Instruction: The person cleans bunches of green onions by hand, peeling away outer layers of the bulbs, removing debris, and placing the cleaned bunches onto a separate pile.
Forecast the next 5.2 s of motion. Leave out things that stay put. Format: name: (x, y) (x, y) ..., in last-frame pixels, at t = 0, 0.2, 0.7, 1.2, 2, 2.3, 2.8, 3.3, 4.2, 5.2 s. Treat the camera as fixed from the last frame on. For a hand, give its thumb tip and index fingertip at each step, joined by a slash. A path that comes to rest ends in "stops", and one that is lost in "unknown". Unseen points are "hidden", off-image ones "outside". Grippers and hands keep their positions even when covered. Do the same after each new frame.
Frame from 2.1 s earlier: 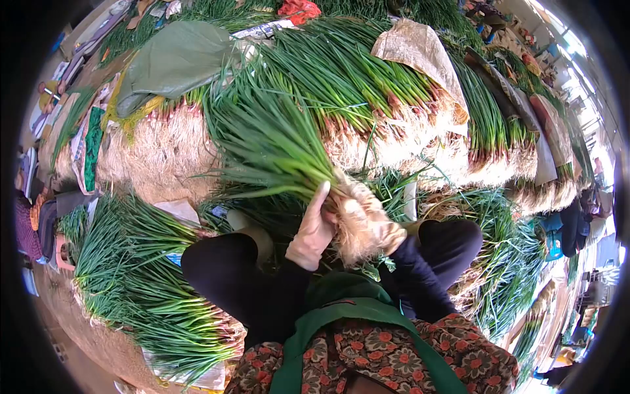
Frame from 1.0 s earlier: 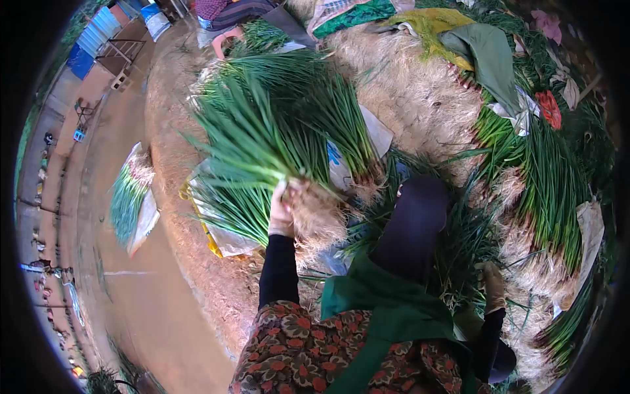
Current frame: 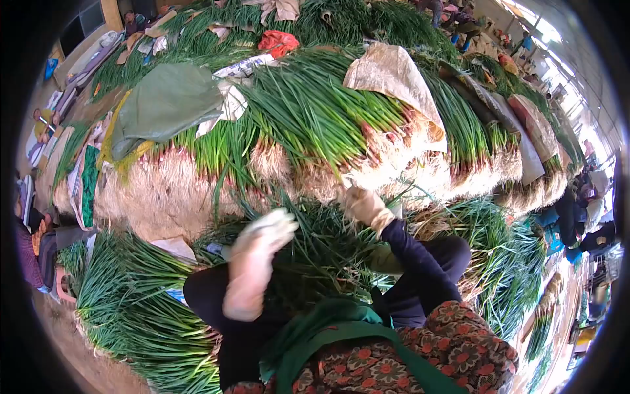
bunch of green onions: (330, 165) (309, 205) (299, 216) (301, 214) (261, 222) (259, 224) (279, 225) (266, 193) (309, 225) (295, 224)
few green onions: hidden hidden hidden hidden (286, 150) (284, 179) (408, 168) (497, 223) hidden hidden
left hand: (267, 227)/(278, 214) (313, 230)/(324, 228) (312, 237)/(316, 234) (309, 228)/(309, 237) (281, 227)/(291, 219) (277, 227)/(281, 219) (311, 245)/(308, 228) (279, 227)/(271, 212) (321, 240)/(331, 238) (310, 241)/(315, 239)
right hand: (341, 196)/(342, 201) (324, 258)/(322, 250) (324, 206)/(315, 208) (319, 186)/(312, 193) (292, 171)/(299, 167) (290, 201)/(291, 196) (404, 177)/(402, 174) (498, 217)/(487, 220) (318, 223)/(317, 230) (331, 230)/(333, 227)

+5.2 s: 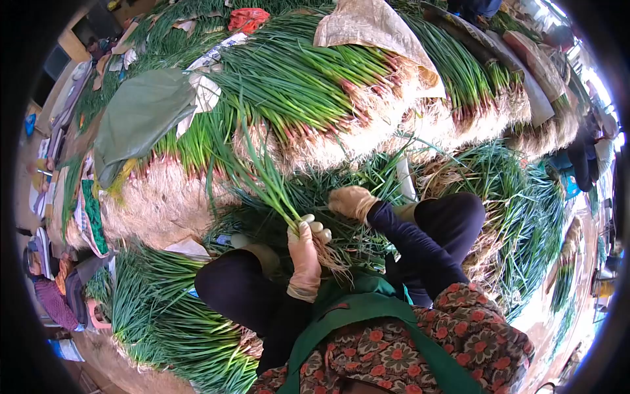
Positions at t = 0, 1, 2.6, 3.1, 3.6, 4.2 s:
bunch of green onions: (285, 207) (292, 206) (290, 210) (295, 212) (297, 216) (300, 210)
left hand: (303, 222)/(310, 218) (305, 213)/(318, 214) (303, 219)/(319, 218) (311, 221)/(322, 215) (312, 225)/(317, 224) (305, 223)/(320, 221)
right hand: (329, 203)/(331, 198) (313, 200)/(317, 201) (336, 192)/(335, 201) (349, 226)/(355, 221) (317, 209)/(317, 211) (331, 188)/(325, 191)

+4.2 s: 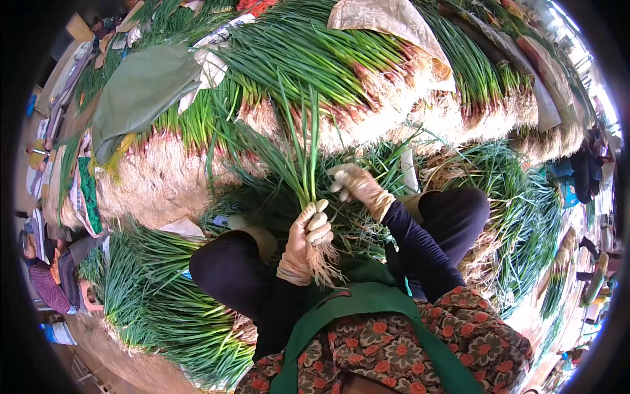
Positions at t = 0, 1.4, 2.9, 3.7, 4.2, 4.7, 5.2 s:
bunch of green onions: (305, 192) (273, 191) (304, 191) (275, 189) (287, 190) (277, 189) (289, 190)
left hand: (310, 206)/(326, 204) (303, 198)/(310, 187) (324, 202)/(332, 205) (292, 197)/(302, 182) (313, 201)/(316, 200) (301, 195)/(307, 194) (313, 199)/(318, 202)
right hand: (338, 172)/(331, 175) (343, 124)/(347, 116) (322, 190)/(330, 196) (327, 147)/(332, 138) (305, 181)/(307, 185) (332, 130)/(336, 121) (309, 185)/(313, 188)

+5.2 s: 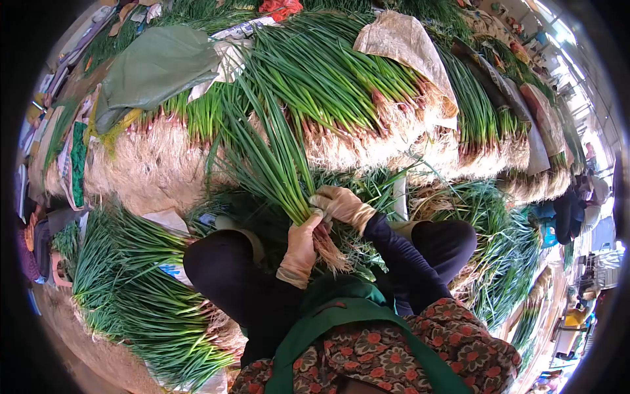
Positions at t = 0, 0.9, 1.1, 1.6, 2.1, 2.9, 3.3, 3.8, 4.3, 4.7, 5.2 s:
bunch of green onions: (293, 200) (282, 199) (286, 199) (294, 201) (290, 199) (289, 197) (285, 200) (257, 186) (279, 191) (289, 196) (267, 194)
single green onion: hidden hidden hidden hidden hidden hidden hidden hidden (323, 153) (327, 169) (511, 182)
left hand: (318, 212)/(321, 216) (305, 209)/(317, 211) (313, 207)/(320, 207) (321, 214)/(320, 214) (313, 219)/(322, 200) (308, 206)/(317, 205) (308, 208)/(314, 210) (277, 201)/(283, 183) (310, 205)/(318, 201) (316, 204)/(325, 202) (298, 205)/(304, 194)
right hand: (314, 198)/(316, 201) (323, 208)/(317, 203) (334, 181)/(328, 176) (318, 196)/(326, 197) (345, 188)/(345, 190) (328, 200)/(323, 198) (328, 203)/(329, 200) (359, 187)/(360, 182) (341, 178)/(338, 175) (333, 190)/(328, 186) (491, 203)/(492, 201)

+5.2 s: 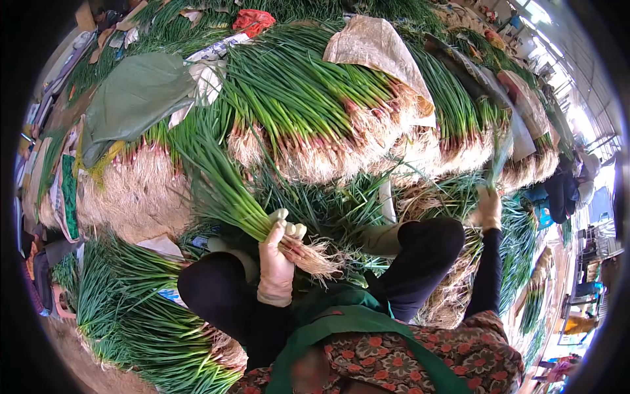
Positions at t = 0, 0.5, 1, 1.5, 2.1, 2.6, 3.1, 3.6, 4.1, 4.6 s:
bunch of green onions: (248, 215) (244, 205) (274, 206) (280, 210) (269, 213) (271, 202) (259, 205) (278, 212) (280, 216) (274, 210)
single green onion: hidden hidden hidden hidden (317, 176) (483, 198) hidden hidden hidden hidden
left hand: (279, 223)/(284, 212) (272, 213)/(278, 205) (297, 217)/(304, 216) (303, 225)/(307, 229) (295, 223)/(299, 220) (286, 217)/(294, 226) (282, 217)/(289, 218) (298, 222)/(304, 220) (303, 228)/(308, 232) (292, 217)/(301, 213)
right hand: (477, 195)/(478, 193) (306, 150)/(310, 151) (313, 244)/(314, 235) (309, 203)/(317, 202) (317, 189)/(314, 189) (474, 209)/(477, 204) (331, 162)/(333, 156) (328, 235)/(323, 231) (302, 205)/(307, 207) (316, 186)/(323, 180)

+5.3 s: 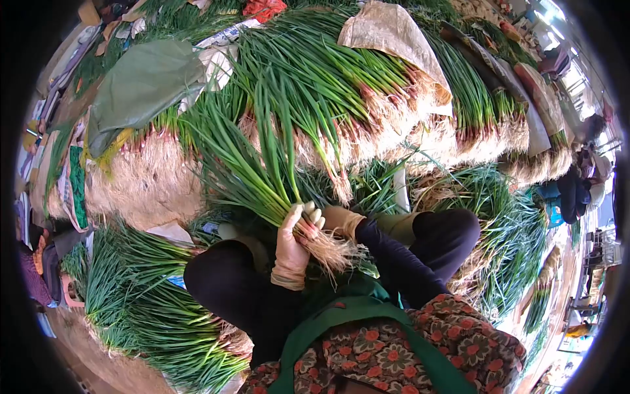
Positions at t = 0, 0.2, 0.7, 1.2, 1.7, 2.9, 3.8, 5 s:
bunch of green onions: (278, 202) (284, 198) (287, 204) (283, 201) (280, 196) (293, 198) (258, 195) (255, 191)
left hand: (296, 207)/(303, 200) (301, 204)/(310, 195) (307, 205)/(316, 199) (301, 207)/(311, 199) (299, 205)/(311, 198) (316, 209)/(324, 212) (266, 213)/(285, 208) (273, 206)/(290, 187)
right hand: (316, 216)/(315, 210) (331, 178)/(331, 173) (328, 202)/(327, 197) (329, 213)/(332, 212) (319, 208)/(325, 206) (319, 192)/(321, 190) (318, 220)/(315, 220) (355, 105)/(361, 102)

